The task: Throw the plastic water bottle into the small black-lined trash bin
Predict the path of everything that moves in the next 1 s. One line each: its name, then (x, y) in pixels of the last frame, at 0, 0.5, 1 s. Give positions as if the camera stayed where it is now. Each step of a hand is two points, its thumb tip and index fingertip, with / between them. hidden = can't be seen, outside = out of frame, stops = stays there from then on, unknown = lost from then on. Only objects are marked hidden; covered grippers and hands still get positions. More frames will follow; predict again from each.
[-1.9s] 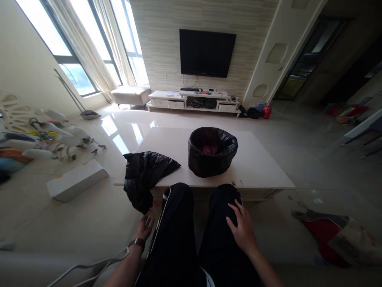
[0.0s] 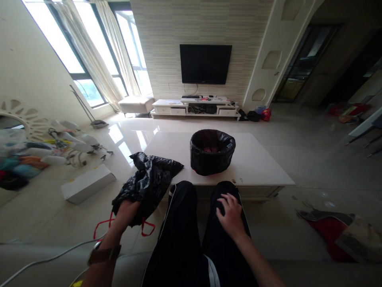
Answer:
right hand: (219, 208)/(216, 202) (177, 190)/(175, 190) (181, 189)/(175, 182)

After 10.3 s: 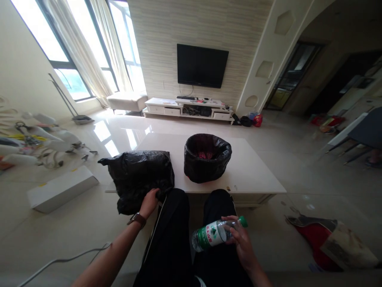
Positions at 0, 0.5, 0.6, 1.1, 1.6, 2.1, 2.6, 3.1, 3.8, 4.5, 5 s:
black plastic drawstring bag: (141, 177) (141, 167) (144, 166) (139, 165) (142, 169) stops
plastic water bottle with green cap: (217, 234) (218, 233) (218, 234) (218, 234) (218, 234) (216, 234) (233, 216) (210, 194) (199, 203) stops
small black-lined trash bin: (207, 158) (207, 158) (207, 158) (207, 158) (207, 158) (206, 157) (206, 158) (206, 187) (205, 191) (205, 189) (203, 194)
left hand: (155, 196)/(162, 191) (159, 176)/(171, 171) (161, 183)/(172, 177) (152, 188)/(154, 178) (164, 189)/(162, 174) (197, 165)/(198, 156) (197, 167)/(198, 163) (186, 216)/(193, 214) (185, 222)/(190, 212) (192, 215)/(189, 199) (195, 229)/(168, 210)
right hand: (231, 226)/(228, 219) (231, 227)/(228, 218) (232, 227)/(229, 218) (232, 227)/(229, 219) (233, 227)/(230, 218) (229, 228)/(228, 217) (236, 222)/(238, 204) (208, 201)/(207, 183) (228, 213)/(228, 202) (228, 255)/(226, 237) (209, 257)/(202, 238)

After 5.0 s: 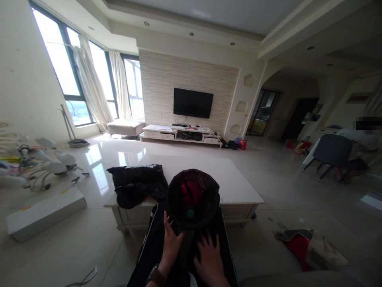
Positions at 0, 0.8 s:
left hand: (186, 225)/(164, 213) (186, 229)/(179, 217)
right hand: (198, 255)/(192, 239) (185, 264)/(180, 256)

